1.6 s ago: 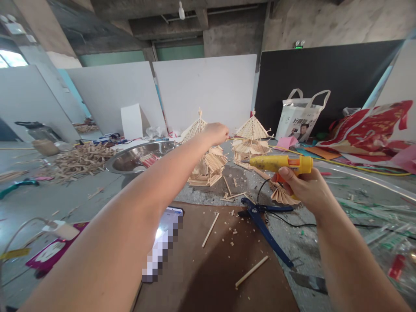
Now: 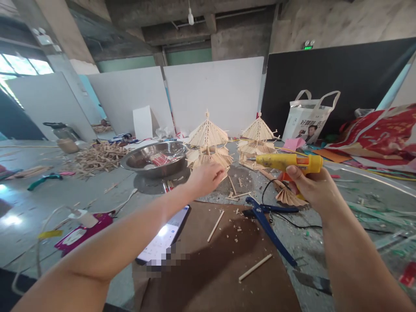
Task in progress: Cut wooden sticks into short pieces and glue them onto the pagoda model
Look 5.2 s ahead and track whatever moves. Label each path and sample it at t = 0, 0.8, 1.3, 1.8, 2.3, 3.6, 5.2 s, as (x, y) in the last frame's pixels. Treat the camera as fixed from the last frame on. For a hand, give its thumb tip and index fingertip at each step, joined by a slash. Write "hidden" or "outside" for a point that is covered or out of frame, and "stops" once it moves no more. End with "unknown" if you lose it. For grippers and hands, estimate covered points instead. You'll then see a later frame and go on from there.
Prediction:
left hand: (223, 173)/(224, 175) (209, 185)/(208, 178) (219, 176)/(217, 178) (219, 178)/(217, 182) (207, 178)/(203, 179) unknown

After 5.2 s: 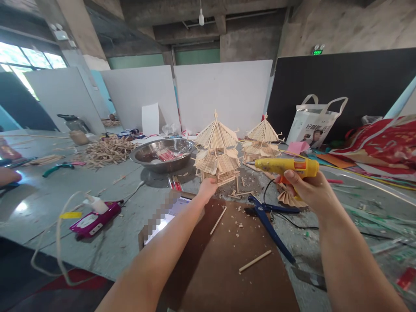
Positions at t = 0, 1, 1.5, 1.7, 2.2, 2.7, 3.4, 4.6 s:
yellow hot glue gun: (289, 166) (283, 170) (281, 170) (281, 171) (276, 172) (282, 170) (263, 176) hidden
right hand: (285, 173)/(280, 180) (278, 176)/(275, 180) (277, 176)/(275, 182) (276, 177)/(274, 182) (272, 179)/(271, 184) (278, 176)/(275, 179) (260, 183)/(260, 185) unknown

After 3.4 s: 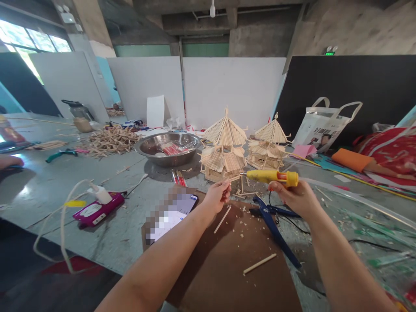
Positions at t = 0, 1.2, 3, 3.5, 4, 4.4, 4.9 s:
yellow hot glue gun: (274, 177) hidden (288, 173) (315, 167) (319, 164) stops
short wooden stick piece: (233, 179) (234, 179) (236, 146) (250, 132) (256, 135) stops
left hand: (231, 180)/(228, 187) (233, 180)/(230, 187) (237, 149)/(229, 154) (252, 135)/(247, 137) (256, 137)/(251, 138) stops

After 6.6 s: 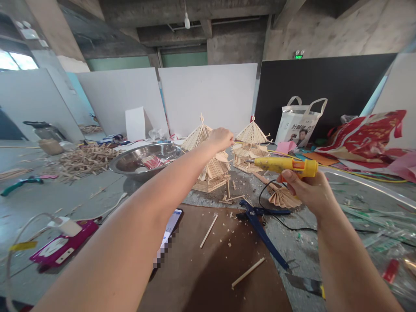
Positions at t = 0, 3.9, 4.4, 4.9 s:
yellow hot glue gun: (288, 166) (282, 190) (278, 199) (278, 199)
left hand: (234, 143)/(231, 143) (217, 224)/(220, 226) (229, 238)/(229, 228) (229, 237)/(230, 223)
right hand: (281, 171)/(280, 178) (287, 184)/(294, 190) (198, 220)/(186, 211) (194, 212)/(189, 206)

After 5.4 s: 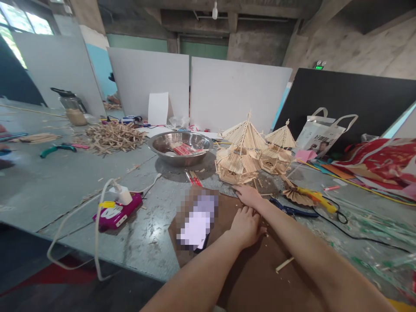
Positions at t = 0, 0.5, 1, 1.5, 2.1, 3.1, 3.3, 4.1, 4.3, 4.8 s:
wooden stick pagoda model: (241, 153) (242, 150) (241, 147) (242, 147) (239, 145) (235, 143) (236, 142) (240, 141) stops
left hand: (266, 231)/(259, 218) (266, 231)/(258, 221) (268, 233)/(259, 222) (268, 235)/(258, 224) (268, 236)/(259, 224) (267, 235)/(255, 222) (267, 232)/(258, 221) (258, 214)/(255, 215) (257, 213)/(256, 215) (262, 216)/(255, 218)
right hand: (237, 192)/(231, 188) (233, 187)/(226, 184) (235, 180)/(230, 178) (242, 176)/(244, 177) (242, 170)/(244, 171) (242, 165)/(241, 167) (243, 167)/(244, 167) (267, 213)/(261, 210) (267, 216)/(261, 212) (264, 220)/(259, 218)

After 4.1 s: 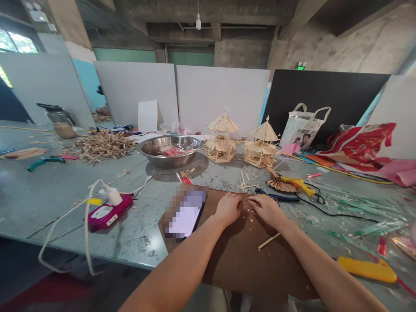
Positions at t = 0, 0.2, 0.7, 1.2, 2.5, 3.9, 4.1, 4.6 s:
right hand: (251, 202)/(246, 201) (251, 205)/(247, 202) (248, 209)/(244, 208) (250, 206)/(247, 208) (250, 208)/(247, 207) (256, 199)/(255, 205) (257, 200)/(257, 208) (256, 201)/(255, 204)

